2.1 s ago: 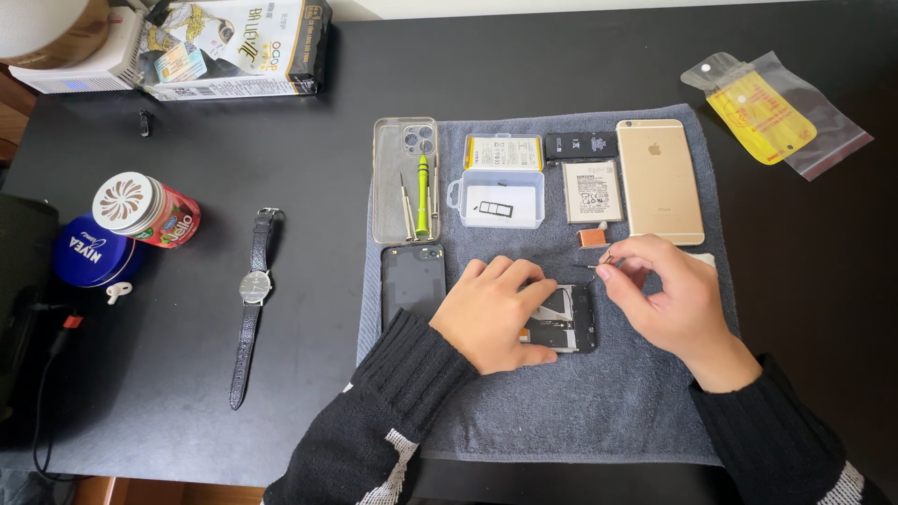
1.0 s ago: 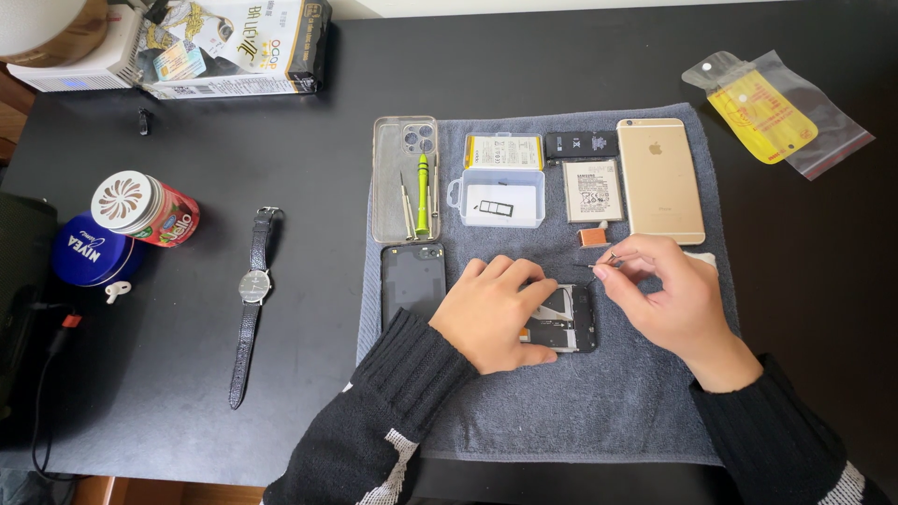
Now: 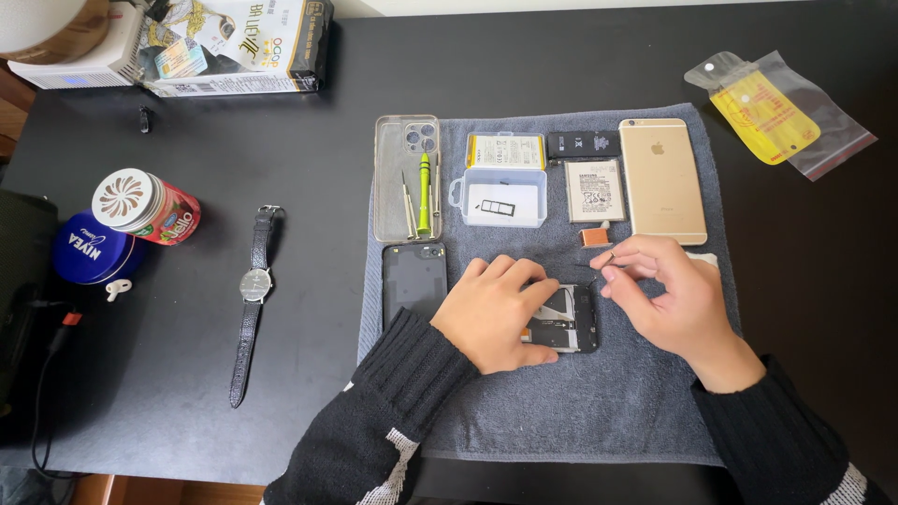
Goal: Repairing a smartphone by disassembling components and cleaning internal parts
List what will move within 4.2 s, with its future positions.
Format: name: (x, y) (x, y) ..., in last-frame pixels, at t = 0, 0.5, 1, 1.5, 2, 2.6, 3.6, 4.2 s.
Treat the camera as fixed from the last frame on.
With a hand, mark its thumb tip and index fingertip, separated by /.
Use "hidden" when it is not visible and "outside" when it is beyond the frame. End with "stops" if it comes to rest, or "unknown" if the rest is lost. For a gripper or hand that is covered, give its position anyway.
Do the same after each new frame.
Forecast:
silver precision screwdriver: (605, 267) (604, 266) (606, 263) (621, 256) (575, 259) (560, 266) (631, 278) (626, 278)
left hand: (552, 359)/(552, 287) (553, 359)/(552, 288) (554, 359)/(552, 288) (551, 319)/(539, 270) (481, 280)/(486, 268) (480, 282)/(485, 273) (555, 337)/(533, 285) (554, 345)/(535, 285)
right hand: (608, 267)/(612, 255) (607, 263)/(614, 250) (610, 260)/(616, 248) (633, 252)/(638, 222) (598, 269)/(586, 260) (574, 271)/(554, 265) (646, 271)/(641, 287) (638, 273)/(635, 287)

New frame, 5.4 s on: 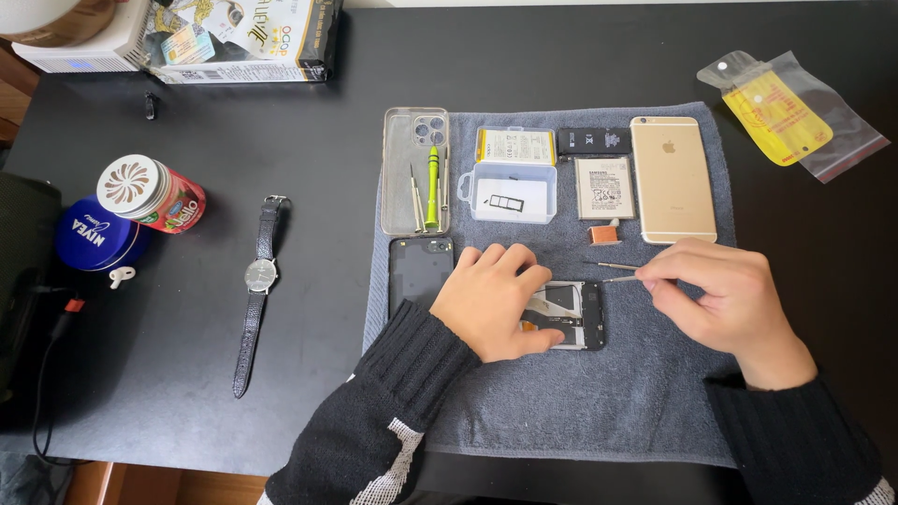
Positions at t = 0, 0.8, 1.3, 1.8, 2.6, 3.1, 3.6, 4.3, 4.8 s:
silver precision screwdriver: (636, 276) (636, 278) (635, 277) (636, 276) (621, 283) (620, 287) (618, 291) (615, 294) (617, 285)
left hand: (558, 341)/(541, 285) (557, 338)/(541, 286) (557, 338)/(540, 284) (555, 338)/(542, 284) (569, 293)/(562, 292) (567, 295)/(558, 295) (568, 295)/(552, 298) (566, 299)/(541, 305) (570, 298)/(547, 305)
right hand: (647, 274)/(645, 285) (645, 274)/(643, 284) (645, 275)/(643, 283) (649, 272)/(646, 283) (649, 282)/(644, 285) (643, 286)/(636, 288) (640, 291)/(635, 292) (637, 291)/(631, 297) (633, 280)/(635, 271)

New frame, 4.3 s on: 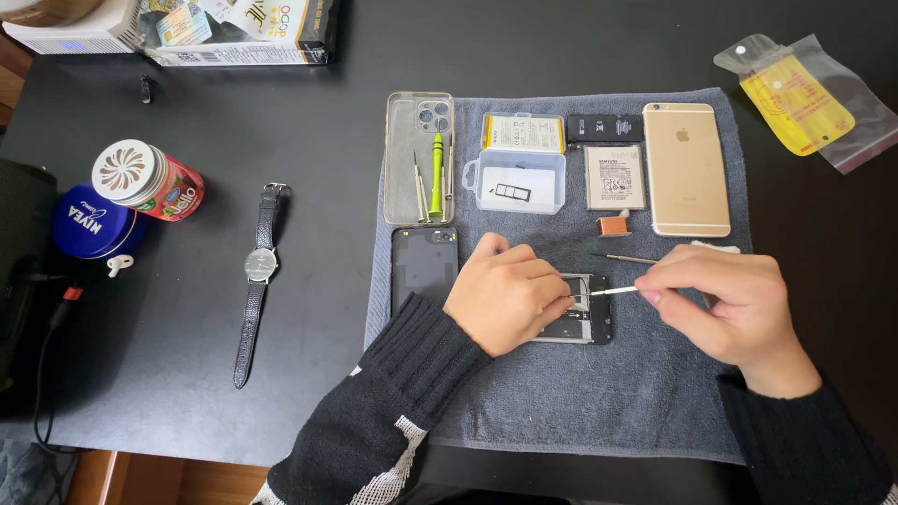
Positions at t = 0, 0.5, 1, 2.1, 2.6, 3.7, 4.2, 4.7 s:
silver precision screwdriver: (624, 289) (627, 280) (629, 259) (618, 260) (615, 259) (612, 251) stops
left hand: (574, 293)/(548, 300) (578, 292)/(554, 300) (597, 280)/(585, 283) (469, 329)/(442, 279) (447, 342)/(420, 287) (528, 356)/(534, 274) stops
right hand: (648, 287)/(641, 293) (643, 275)/(646, 265) (635, 255)/(656, 245) (626, 252)/(635, 247) (618, 254)/(624, 245) stops

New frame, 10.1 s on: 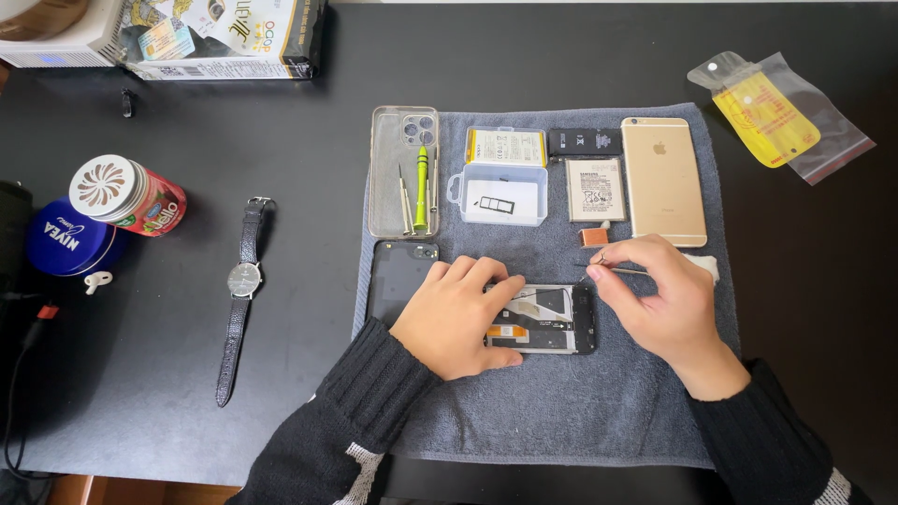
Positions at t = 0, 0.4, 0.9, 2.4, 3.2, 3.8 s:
silver precision screwdriver: (593, 264) (593, 263) (595, 263) (547, 179) (516, 181) (516, 182)
right hand: (598, 262)/(604, 258) (596, 261)/(600, 256) (598, 261)/(602, 256) (551, 163)/(561, 138) (521, 166)/(518, 151) (525, 167)/(520, 153)

